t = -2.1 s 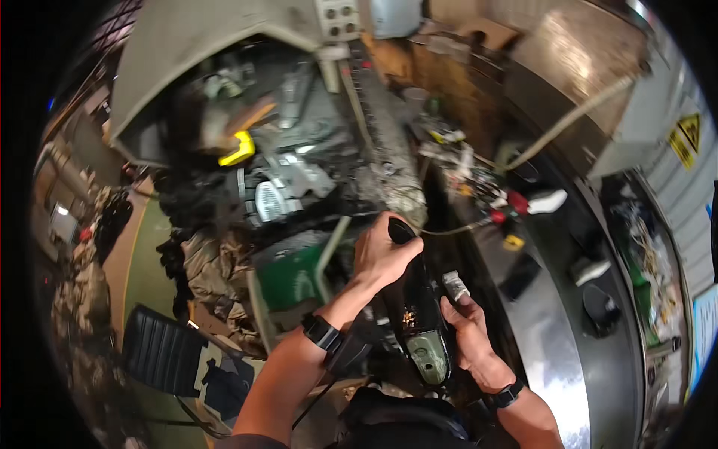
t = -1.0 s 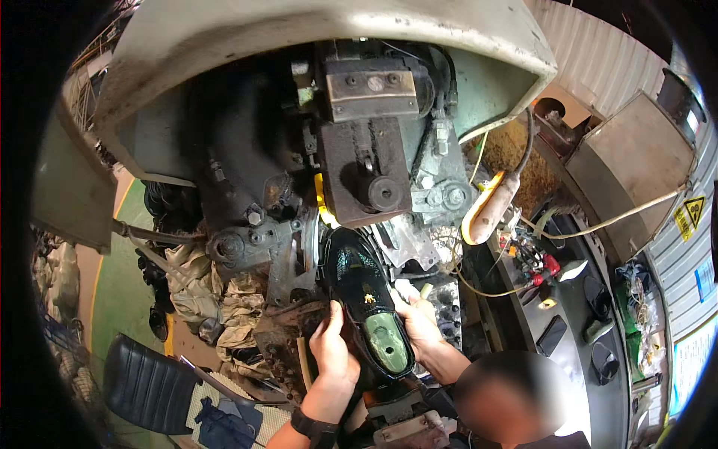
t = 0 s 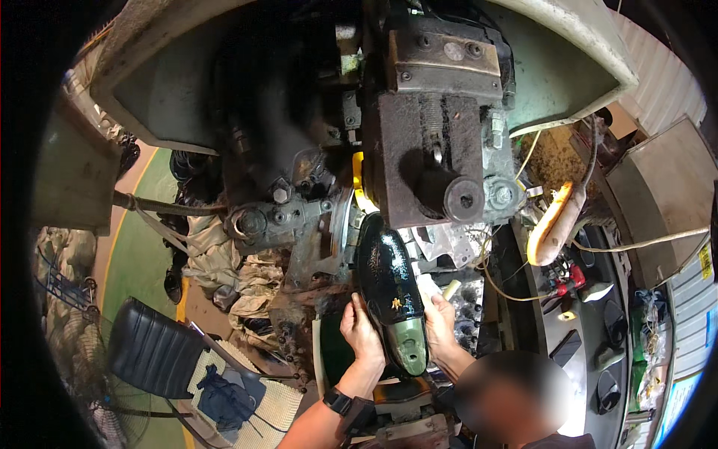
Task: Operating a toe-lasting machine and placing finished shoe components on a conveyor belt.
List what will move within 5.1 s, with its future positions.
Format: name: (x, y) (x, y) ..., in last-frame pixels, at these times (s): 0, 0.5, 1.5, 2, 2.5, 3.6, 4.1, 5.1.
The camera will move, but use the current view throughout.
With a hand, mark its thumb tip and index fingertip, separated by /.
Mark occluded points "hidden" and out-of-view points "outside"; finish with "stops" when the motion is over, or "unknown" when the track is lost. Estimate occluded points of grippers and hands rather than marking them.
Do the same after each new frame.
black lasted shoe with white insole: hidden hidden hidden hidden hidden hidden (352, 412) (564, 443)
left hand: (352, 296)/(369, 298) (326, 306)/(329, 301) (283, 355)/(283, 351) (362, 290)/(384, 280) (360, 292)/(390, 284) (394, 382)/(394, 370) (354, 409)/(345, 391) (581, 437)/(587, 405)
right hand: (419, 289)/(413, 285) (446, 290)/(438, 291) (492, 329)/(488, 326) (428, 299)/(414, 282) (421, 298)/(406, 281) (474, 311)/(470, 306) (432, 325)/(438, 305) (546, 439)/(531, 430)

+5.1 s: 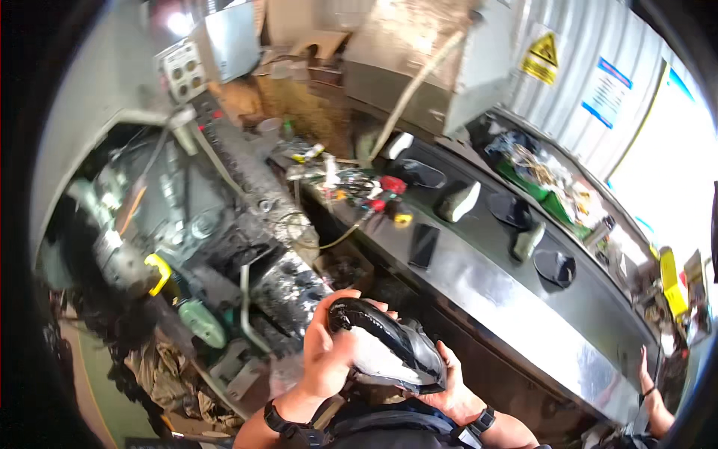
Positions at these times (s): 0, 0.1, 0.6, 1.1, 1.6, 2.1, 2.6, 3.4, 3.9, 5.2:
black lasted shoe with white insole: (387, 346) (443, 329) (577, 370) (622, 375) hidden hidden hidden hidden hidden hidden
black leather shoe upper: (554, 267) (554, 267) (554, 267) (552, 278) (557, 293) (537, 344) (563, 310) (529, 301) (532, 282) (497, 316)
green shoe last with white insole: (528, 241) (528, 241) (528, 241) (528, 241) (528, 241) (534, 252) (522, 295) (561, 274) hidden (498, 334)
left hand: (363, 332)/(358, 292) (407, 301)/(417, 279) (450, 315)/(447, 303) (422, 314)/(419, 304) (490, 285)/(493, 277) (523, 275)/(527, 253) (517, 334)/(522, 328) (545, 269)/(546, 280) (546, 246)/(552, 260) (502, 280)/(495, 282)
right hand: (443, 341)/(410, 344) (470, 340)/(443, 340) (588, 381)/(583, 386) (580, 291)/(575, 302) (570, 313)/(562, 309) (533, 383)/(536, 385) (556, 331)/(563, 328) (538, 332)/(548, 326) (530, 303)/(544, 308) (479, 349)/(509, 336)

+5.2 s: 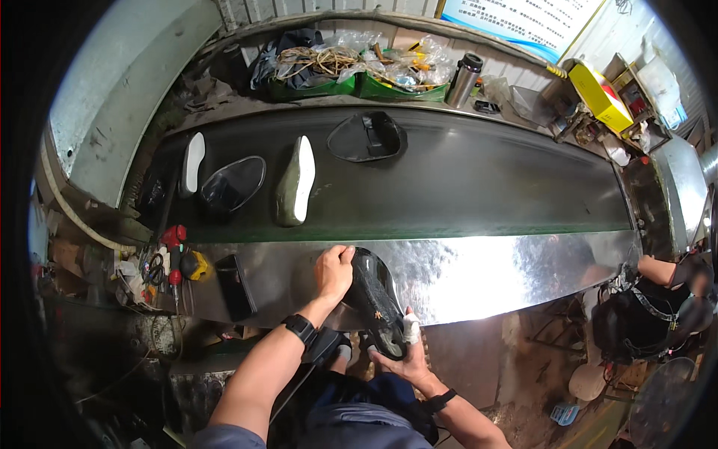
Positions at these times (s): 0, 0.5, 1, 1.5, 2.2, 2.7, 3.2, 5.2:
black leather shoe upper: (372, 297) (371, 304) (290, 340) outside outside outside outside outside
green shoe last with white insole: (386, 326) (385, 333) (332, 371) outside outside outside outside outside
left hand: (349, 248)/(345, 253) (370, 267)/(348, 260) (265, 294)/(254, 301) outside outside outside outside outside
right hand: (375, 355)/(402, 317) (381, 355)/(397, 320) (327, 333)/(333, 318) outside outside outside outside (165, 441)/(174, 443)

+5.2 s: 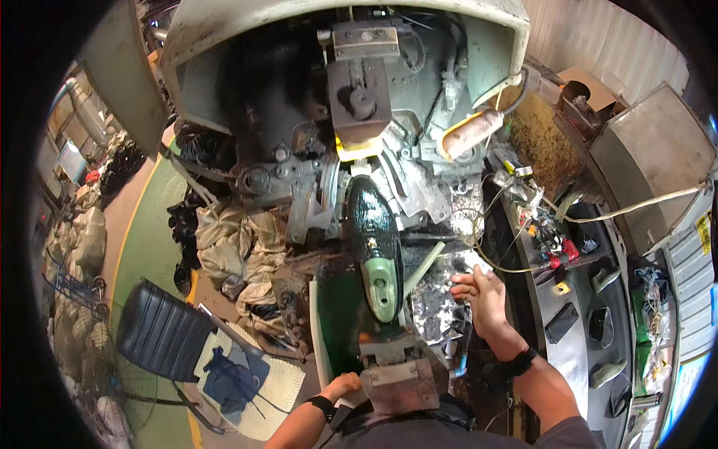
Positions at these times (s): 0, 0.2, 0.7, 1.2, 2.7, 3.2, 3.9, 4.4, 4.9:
glossy black shoe on a green last: hidden hidden (350, 410) (361, 430) (640, 416) outside stops
black leather shoe upper: (619, 402) (619, 402) (619, 402) (619, 402) (619, 402) (619, 402) (623, 428) outside (609, 448)
green shoe last with white insole: (607, 373) (607, 373) (607, 373) (607, 373) (607, 373) (607, 373) (607, 373) (617, 399) (602, 421)
left hand: (361, 381)/(358, 375) (371, 394)/(357, 387) (345, 425)/(330, 402) (318, 365)/(338, 342) (616, 398)/(611, 400) (564, 391)/(565, 384) (569, 386)/(569, 378) (584, 408)/(600, 391) (574, 439)/(575, 438)
right hand: (474, 266)/(463, 273) (493, 277)/(481, 289) (471, 279)/(455, 293) (369, 334)/(363, 329) (612, 412)/(614, 411) outside (603, 446)/outside outside outside

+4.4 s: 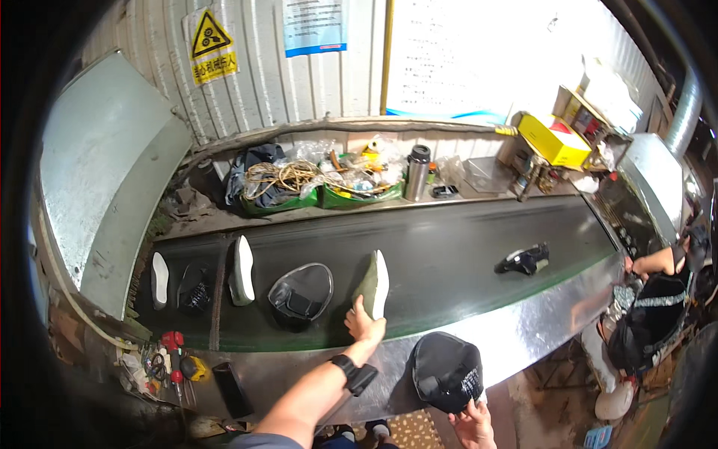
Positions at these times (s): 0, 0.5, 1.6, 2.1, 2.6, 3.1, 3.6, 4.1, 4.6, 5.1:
black leather shoe upper: (447, 372) (435, 376) (310, 418) (306, 419) (334, 375) (331, 392) (346, 379) (375, 395) (367, 387) (351, 394)
green shoe last with white insole: (372, 287) (367, 384) (353, 360) (353, 360) (353, 360) (353, 360) (353, 360) (353, 360) (387, 412) (376, 416)
left hand: (382, 322)/(362, 296) (396, 415)/(399, 404) (264, 408)/(301, 403) (261, 404)/(279, 431) (301, 394)/(309, 392) (324, 399)/(331, 392) (345, 437)/(333, 377) (352, 358)/(354, 360) (338, 342)/(334, 345) (335, 360)/(320, 357)
right hand: (474, 400)/(475, 388) (439, 411)/(455, 380) outside/(349, 447) outside/(338, 436) outside/(365, 448) outside/(373, 426) outside/(376, 435) (396, 446)/(398, 426) (379, 431)/(399, 391) (376, 432)/(382, 400)

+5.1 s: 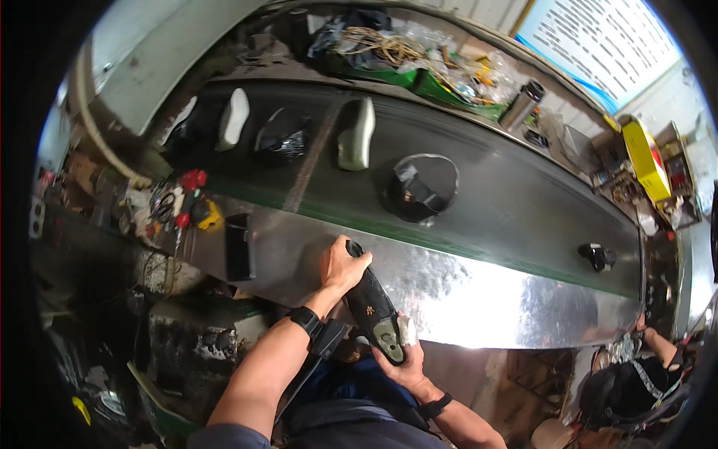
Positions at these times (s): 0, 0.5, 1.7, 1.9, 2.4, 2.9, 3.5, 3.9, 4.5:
black leather shoe upper: (368, 299) (212, 379) (130, 399) (133, 397) (140, 393) (143, 395) (137, 390) stops
green shoe last with white insole: (386, 335) (247, 432) (146, 429) (149, 427) (156, 421) (160, 423) (170, 408) stops
left hand: (367, 254)/(351, 245) (157, 356)/(150, 351) (130, 428)/(132, 420) (138, 425)/(140, 421) (144, 421)/(146, 415) (147, 423)/(144, 412) outside outside (166, 448)/(163, 441)
right hand: (375, 352)/(399, 318) (207, 381)/(211, 372) (125, 402)/(125, 393) (123, 401)/(124, 390) (128, 396)/(129, 389) (132, 397)/(134, 393) (220, 326)/(226, 329) (232, 337)/(235, 333) (175, 342)/(178, 315)

